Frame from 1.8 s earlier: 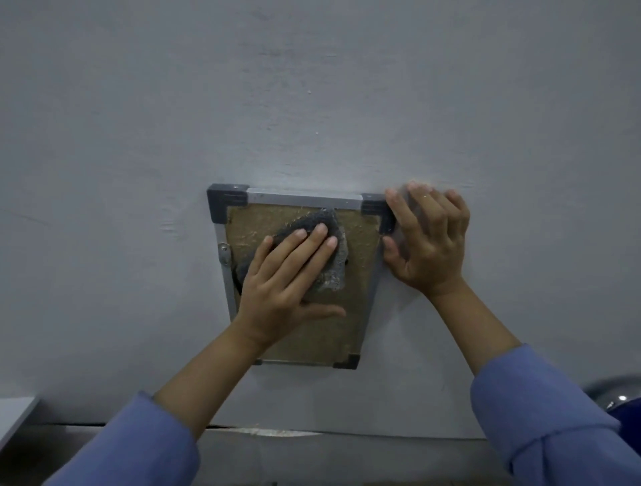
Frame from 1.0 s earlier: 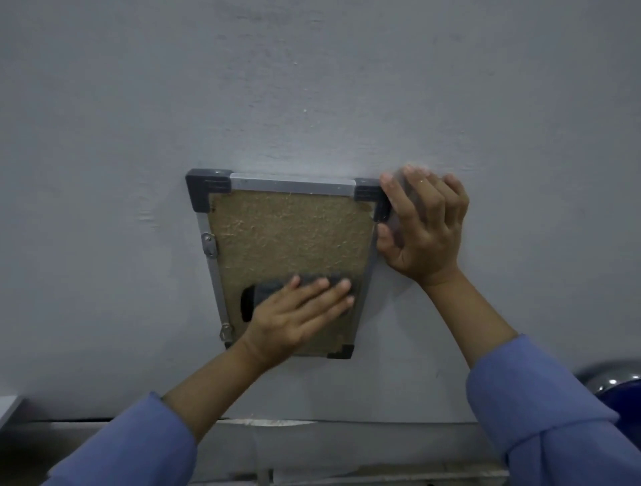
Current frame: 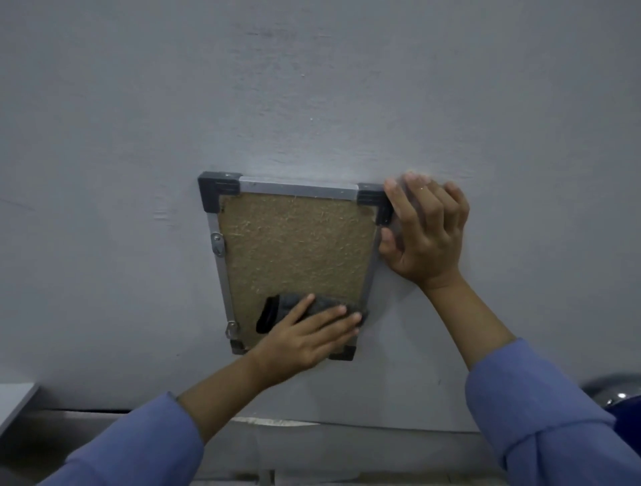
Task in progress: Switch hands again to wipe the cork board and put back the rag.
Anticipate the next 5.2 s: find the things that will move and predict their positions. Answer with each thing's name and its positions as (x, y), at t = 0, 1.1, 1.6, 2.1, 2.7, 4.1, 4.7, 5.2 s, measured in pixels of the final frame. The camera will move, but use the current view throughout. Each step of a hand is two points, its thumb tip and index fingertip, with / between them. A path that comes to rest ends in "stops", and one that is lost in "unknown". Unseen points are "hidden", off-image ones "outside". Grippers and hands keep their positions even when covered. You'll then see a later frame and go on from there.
dark gray rag: (306, 313) (262, 331) (278, 335) (231, 268) (251, 249) (304, 259) (310, 261) (281, 246)
left hand: (330, 327)/(352, 319) (268, 371)/(290, 363) (287, 373)/(311, 362) (219, 280)/(229, 247) (262, 246)/(214, 226) (324, 276)/(335, 241) (338, 268)/(340, 232) (313, 251)/(308, 215)
right hand: (385, 219)/(392, 176) (360, 229)/(395, 175) (363, 228)/(394, 177) (364, 227)/(396, 177) (365, 228)/(396, 178) (373, 233)/(396, 173) (373, 250)/(397, 172) (373, 255)/(409, 181)

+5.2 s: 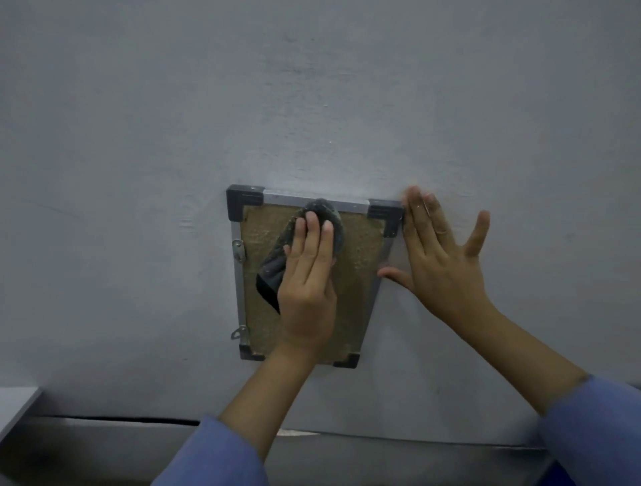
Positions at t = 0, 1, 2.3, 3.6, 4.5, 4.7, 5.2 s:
dark gray rag: (297, 253) (280, 316) (251, 275) outside outside outside outside
left hand: (325, 259)/(324, 226) (302, 335)/(323, 318) (266, 289)/(281, 264) outside outside outside outside
right hand: (378, 264)/(412, 197) (380, 268)/(413, 191) (380, 269)/(412, 190) outside/(40, 473) outside outside outside

